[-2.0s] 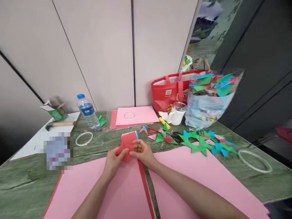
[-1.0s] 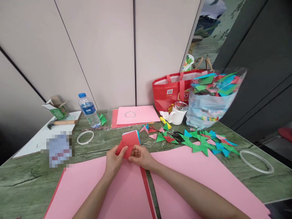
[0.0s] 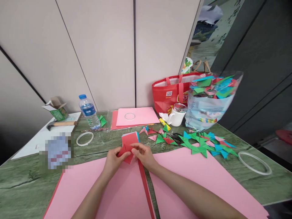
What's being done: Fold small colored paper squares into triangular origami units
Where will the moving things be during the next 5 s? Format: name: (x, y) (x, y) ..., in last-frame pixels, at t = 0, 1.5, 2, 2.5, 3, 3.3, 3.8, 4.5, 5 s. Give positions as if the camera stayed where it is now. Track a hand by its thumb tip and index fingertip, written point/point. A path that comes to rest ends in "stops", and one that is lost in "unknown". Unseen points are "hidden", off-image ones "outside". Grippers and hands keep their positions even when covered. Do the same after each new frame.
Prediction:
red paper origami unit: (127, 153) (130, 147) (130, 148) (131, 149) (131, 149) (131, 149) (129, 149) stops
left hand: (130, 152)/(125, 158) (130, 152)/(130, 152) (130, 151)/(128, 147) stops
right hand: (132, 151)/(131, 147) (133, 151)/(135, 151) (133, 151)/(136, 151) (133, 151)/(135, 149) (134, 150)/(135, 150) (133, 150)/(134, 150) (132, 152)/(135, 151) (130, 157)/(131, 153) (131, 155)/(131, 149)

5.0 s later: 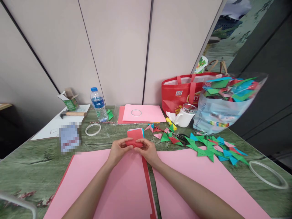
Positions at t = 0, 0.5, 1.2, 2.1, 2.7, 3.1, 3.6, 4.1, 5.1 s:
left hand: (134, 146)/(134, 139) (133, 146)/(134, 144) (134, 144)/(134, 146) (136, 146)/(135, 147) (134, 144)/(132, 145) (135, 145)/(133, 139) stops
right hand: (136, 148)/(136, 142) (137, 147)/(136, 145) (137, 146)/(137, 143) (136, 146)/(137, 147) (138, 143)/(137, 144) (138, 144)/(138, 143) stops

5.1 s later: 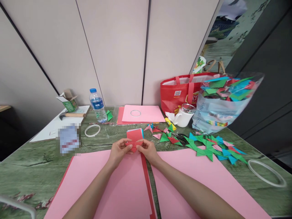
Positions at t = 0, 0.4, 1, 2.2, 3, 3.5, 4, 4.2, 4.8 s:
left hand: (134, 146)/(132, 141) (135, 147)/(133, 143) (132, 144)/(131, 141) (134, 145)/(131, 139) (132, 143)/(131, 143) (135, 146)/(134, 144) (134, 146)/(134, 145) (133, 145)/(133, 145) (135, 147)/(134, 151)
right hand: (137, 146)/(136, 143) (135, 148)/(136, 146) (138, 144)/(138, 143) (140, 140)/(139, 143) (136, 148)/(135, 146) (136, 147)/(136, 145) (136, 147)/(136, 143) (136, 147)/(135, 144) (136, 149)/(137, 150)

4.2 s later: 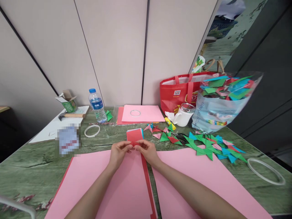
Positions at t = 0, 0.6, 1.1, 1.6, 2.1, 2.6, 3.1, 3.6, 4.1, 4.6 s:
red paper origami unit: (134, 145) (134, 146) (135, 147) (134, 147) (134, 144) (151, 128) (158, 135) stops
left hand: (133, 145)/(133, 145) (135, 147)/(134, 151) (138, 151)/(136, 149) (136, 147)/(132, 153) (130, 145)/(127, 151) (129, 146)/(129, 135) (128, 144)/(129, 133) (126, 141)/(123, 130) (129, 144)/(128, 133) (133, 144)/(127, 131)
right hand: (135, 147)/(135, 144) (136, 149)/(137, 150) (138, 143)/(139, 144) (135, 148)/(136, 146) (137, 145)/(138, 148) (153, 133)/(150, 134) (142, 141)/(140, 139) (138, 144)/(139, 137) (137, 146)/(140, 137) (135, 149)/(138, 136)

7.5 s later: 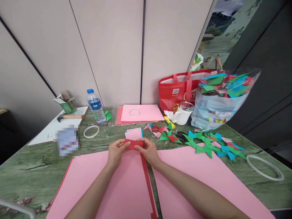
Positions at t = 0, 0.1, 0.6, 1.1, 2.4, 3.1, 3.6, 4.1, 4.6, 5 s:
left hand: (130, 143)/(130, 141) (130, 143)/(130, 141) (130, 143)/(129, 141) (130, 143)/(129, 142) (136, 149)/(135, 148) (135, 151)/(136, 144) (135, 150)/(138, 142) (134, 147)/(136, 142) (132, 149)/(134, 142) (131, 146)/(131, 139)
right hand: (136, 146)/(136, 142) (136, 146)/(136, 143) (136, 146)/(137, 143) (136, 146)/(137, 144) (137, 145)/(137, 147) (136, 146)/(136, 146) (136, 145)/(137, 145) (135, 149)/(135, 142) (134, 152)/(136, 149) (135, 147)/(136, 146)

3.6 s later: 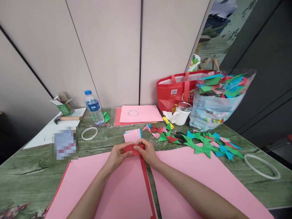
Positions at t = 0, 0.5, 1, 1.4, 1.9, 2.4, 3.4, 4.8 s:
red paper square: (133, 149) (134, 147) (133, 148) (131, 144) (129, 144) (132, 145) (128, 145) (128, 146)
left hand: (134, 152)/(137, 144) (133, 149)/(135, 144) (131, 151)/(133, 144) (130, 148)/(130, 141) (129, 147)/(129, 140) (130, 148)/(128, 132) (131, 147)/(127, 133) (126, 143)/(126, 137)
right hand: (135, 147)/(136, 147) (134, 151)/(134, 143) (133, 154)/(135, 150) (134, 149)/(135, 148) (136, 146)/(134, 145) (134, 149)/(136, 140) (134, 148)/(135, 143) (140, 144)/(136, 139)

